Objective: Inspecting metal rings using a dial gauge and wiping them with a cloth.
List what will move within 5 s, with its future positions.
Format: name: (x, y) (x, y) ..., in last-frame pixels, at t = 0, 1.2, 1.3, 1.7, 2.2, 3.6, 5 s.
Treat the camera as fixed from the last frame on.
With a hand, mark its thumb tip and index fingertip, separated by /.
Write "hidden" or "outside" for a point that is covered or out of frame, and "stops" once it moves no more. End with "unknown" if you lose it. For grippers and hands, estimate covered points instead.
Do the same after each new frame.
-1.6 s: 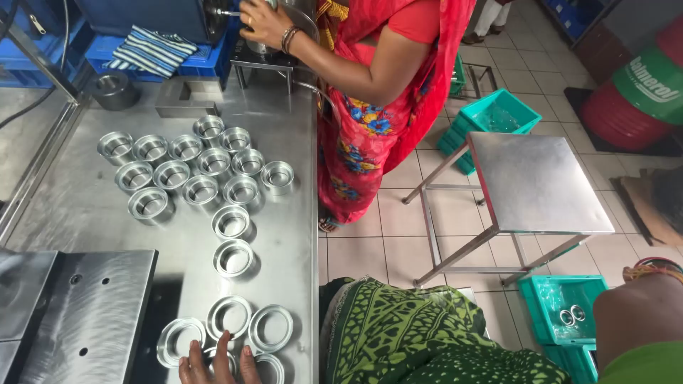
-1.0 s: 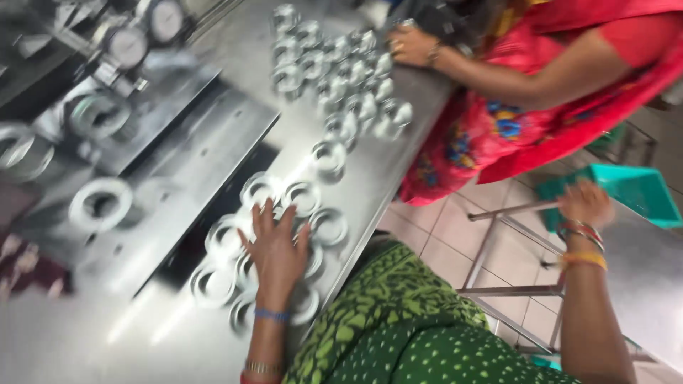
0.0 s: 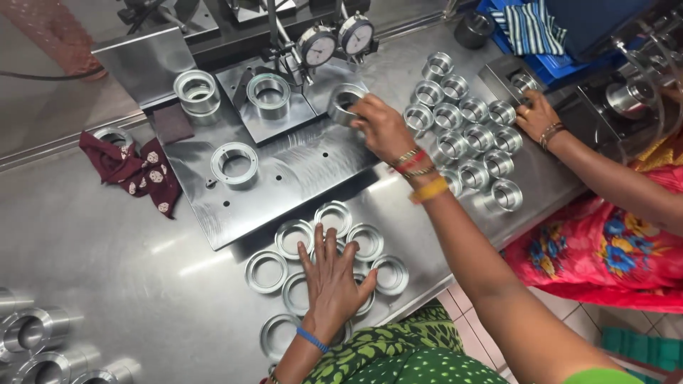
steel ring: (346, 105) (399, 214) (403, 217) (392, 240) stops
steel ring: hidden (419, 146) (394, 116) (328, 86) (328, 76) (356, 210) (356, 210)
steel ring: hidden hidden hidden (431, 145) (420, 151) (325, 92) (391, 204)
steel ring: hidden hidden hidden (466, 172) (466, 172) (468, 173) (322, 75)
left hand: (375, 271)/(355, 247) (396, 239)/(396, 225) (395, 240)/(398, 231) (388, 220)/(375, 221) (332, 106)/(335, 85) (335, 117)/(335, 106) (331, 106)/(331, 88)
right hand: (358, 124)/(355, 114) (422, 161)/(423, 154) (400, 138)/(400, 125) (345, 106)/(329, 94) (412, 148)/(409, 133) (437, 173)/(447, 154) (419, 136)/(430, 115)

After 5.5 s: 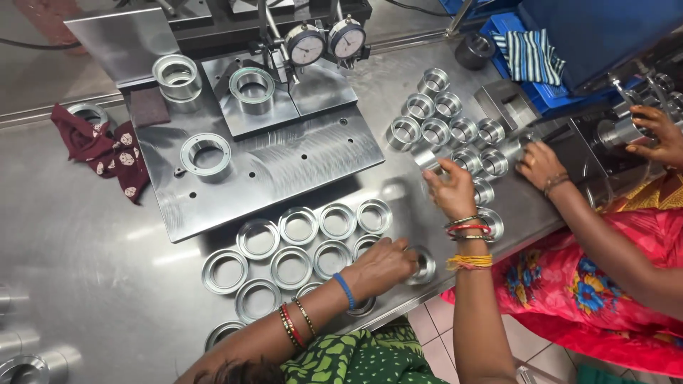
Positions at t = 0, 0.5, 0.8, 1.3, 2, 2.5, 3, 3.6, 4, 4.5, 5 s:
steel ring: (374, 217) (374, 217) (374, 217) (374, 217) (374, 217) (374, 217) (365, 216) (355, 216) (350, 217) (363, 204) (363, 209)
steel ring: (419, 266) (393, 272) (393, 272) (393, 272) (393, 272) (393, 272) (393, 272) (393, 272) (393, 272) (393, 272) (390, 291)
steel ring: (429, 162) (313, 93) (304, 78) (407, 191) (390, 237) stops
steel ring: (489, 224) (489, 224) (489, 224) (473, 213) (320, 89) (307, 77) (404, 196) (402, 193) (400, 190) (399, 188) (378, 211)
steel ring: (403, 131) (403, 131) (403, 131) (403, 131) (403, 131) (389, 128) (444, 167) (304, 86) (302, 86) (415, 150) (358, 180)
left hand: (404, 275)/(404, 271) (335, 184)/(328, 182) (311, 117)/(311, 88) (397, 208)/(400, 195) (329, 175)/(325, 175) (310, 112)/(316, 85) (402, 218)/(401, 206) (391, 241)/(385, 223) (385, 242)/(383, 222) (412, 288)/(395, 237) (382, 284)/(383, 249)
right hand: (422, 173)/(427, 167) (321, 118)/(312, 107) (331, 110)/(329, 94) (461, 223)/(471, 216) (328, 112)/(320, 103) (390, 130)/(387, 115) (435, 177)/(443, 172) (314, 109)/(306, 99) (310, 108)/(304, 97) (422, 160)/(421, 151) (363, 216)/(357, 191)

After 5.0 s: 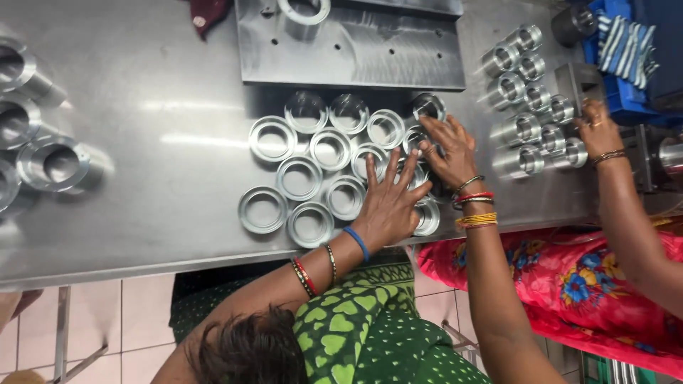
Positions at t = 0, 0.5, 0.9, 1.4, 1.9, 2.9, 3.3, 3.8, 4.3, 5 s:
steel ring: (370, 162) (337, 176) (311, 187) stops
steel ring: (299, 177) (299, 177) (299, 177) (299, 177) (299, 177) (213, 150) (212, 149) (218, 143) stops
steel ring: (261, 209) (261, 209) (261, 209) (261, 209) (184, 213) (218, 198) (213, 200) (201, 203) stops
steel ring: (330, 148) (308, 148) (301, 144) stops
steel ring: (385, 128) (385, 128) (385, 128) (385, 128) (342, 119) hidden hidden (340, 119) stops
steel ring: (417, 141) (361, 154) (344, 159) stops
steel ring: (425, 217) (324, 232) stops
steel ring: (428, 150) (400, 163) (373, 175) (378, 172) (379, 177) stops
steel ring: (428, 109) (383, 126) (378, 135) stops
maroon patterned cloth: hidden hidden hidden hidden hidden hidden hidden (305, 243) (330, 168) (312, 205)
left hand: (410, 214)/(426, 181) (339, 200)/(358, 183) (213, 68)/(219, 56) (228, 58)/(211, 27) (212, 193)/(187, 162) (233, 179)/(220, 152) (229, 179)/(218, 162) (297, 205)/(300, 166) (290, 176)/(304, 161) (323, 198)/(323, 184)
right hand: (417, 145)/(420, 120) (357, 157)/(370, 129) (354, 179)/(367, 148) (364, 181)/(361, 165) (347, 107)/(361, 106) (312, 114)/(331, 106) (321, 106)/(338, 110) (423, 213)/(353, 213) (382, 178)/(377, 169) (352, 202)/(370, 150)

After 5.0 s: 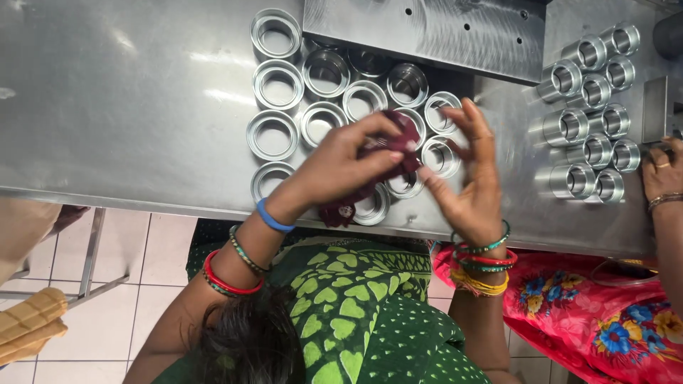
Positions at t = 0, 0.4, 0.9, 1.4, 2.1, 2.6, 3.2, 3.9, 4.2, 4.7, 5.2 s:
steel ring: (273, 135) (273, 135) (276, 120) (217, 140) (221, 108) (213, 90) (179, 122) (150, 87) stops
steel ring: (274, 183) (274, 183) (274, 183) (274, 183) (274, 183) (274, 183) (274, 183) (272, 146) (319, 168) (326, 163) (291, 141)
maroon patterned cloth: (382, 160) (374, 198) (417, 200) (246, 142) (283, 141) (299, 116) (415, 156) (302, 148) (325, 175) (333, 190) (332, 168)
left hand: (396, 155)/(397, 140) (366, 159)/(363, 148) (273, 159)/(295, 142) (253, 150)/(248, 134) (256, 161)/(253, 142) (229, 129)/(213, 69) (165, 118)/(174, 90) (279, 167)/(275, 164) (316, 203)/(313, 190) (325, 208)/(321, 192) (288, 165)/(279, 109)
right hand: (423, 166)/(459, 112) (394, 185)/(394, 156) (454, 155)/(429, 155) (261, 141)/(270, 132) (267, 133)/(261, 112) (273, 132)/(289, 85) (408, 156)/(409, 126) (310, 175)/(304, 162) (314, 173)/(306, 148) (323, 171)/(313, 158) (312, 185)/(320, 139)

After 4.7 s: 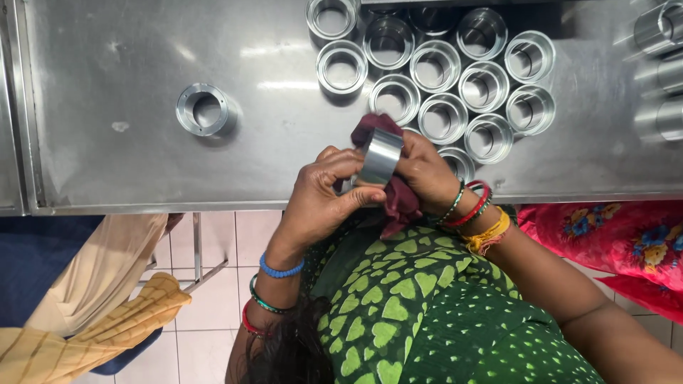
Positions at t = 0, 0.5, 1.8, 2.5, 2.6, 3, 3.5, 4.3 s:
steel ring: hidden hidden (417, 158) (404, 146) (395, 136) (338, 133) (289, 94) (289, 94)
steel ring: (380, 157) (342, 138) (296, 125) stops
steel ring: (454, 166) (454, 166) (454, 166) (454, 166) (454, 166) (454, 166) (454, 166) (394, 168)
maroon patterned cloth: (391, 176) (387, 154) (412, 147) (429, 146) (431, 150) (473, 127) (528, 142) (416, 149)
left hand: (384, 199)/(379, 182) (342, 156)/(326, 100) (408, 202)/(405, 179) (392, 180)/(386, 155) (378, 165)/(373, 125) (309, 135)/(311, 104) (399, 169)/(422, 153) (402, 198)/(396, 181)
right hand: (378, 157)/(367, 144) (368, 174)/(372, 125) (398, 162)/(392, 138) (415, 159)/(416, 120) (408, 165)/(415, 118) (452, 137)/(463, 101) (507, 145)/(519, 123) (414, 180)/(403, 146)

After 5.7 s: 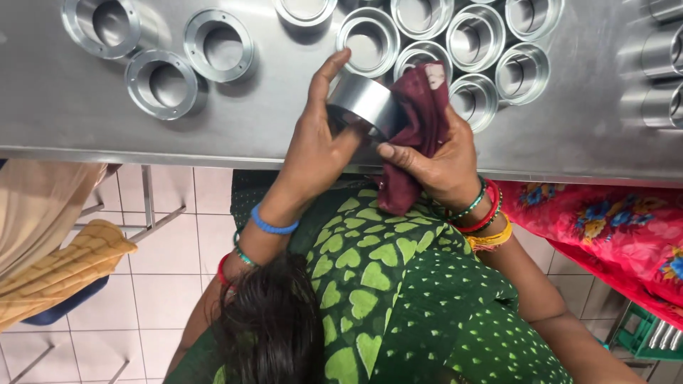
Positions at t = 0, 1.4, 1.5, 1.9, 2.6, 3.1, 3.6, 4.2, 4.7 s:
steel ring: (306, 4) (306, 4) (306, 4) (306, 4) (306, 4) (359, 33) (431, 112) (407, 84) (325, 49)
steel ring: (367, 42) (399, 135) (380, 133) (393, 124) (337, 106) (320, 105) stops
steel ring: (363, 105) (272, 90) stops
maroon patterned cloth: (416, 128) (396, 106) (386, 125) (421, 112) (452, 119) (431, 84) (412, 78) (451, 92) (490, 90)
left hand: (357, 123)/(346, 48) (393, 173)/(383, 157) (395, 172)/(382, 157) (389, 161)/(373, 129) (307, 97)/(339, 77) (348, 56)/(332, 33) (404, 150)/(403, 126) (374, 119)/(375, 67) (296, 28)/outside
right hand: (383, 151)/(400, 101) (382, 140)/(377, 111) (387, 142)/(382, 108) (404, 130)/(412, 90) (423, 130)/(440, 90) (407, 101)/(423, 71) (393, 110)/(392, 77) (408, 118)/(427, 67) (458, 96)/(481, 60)

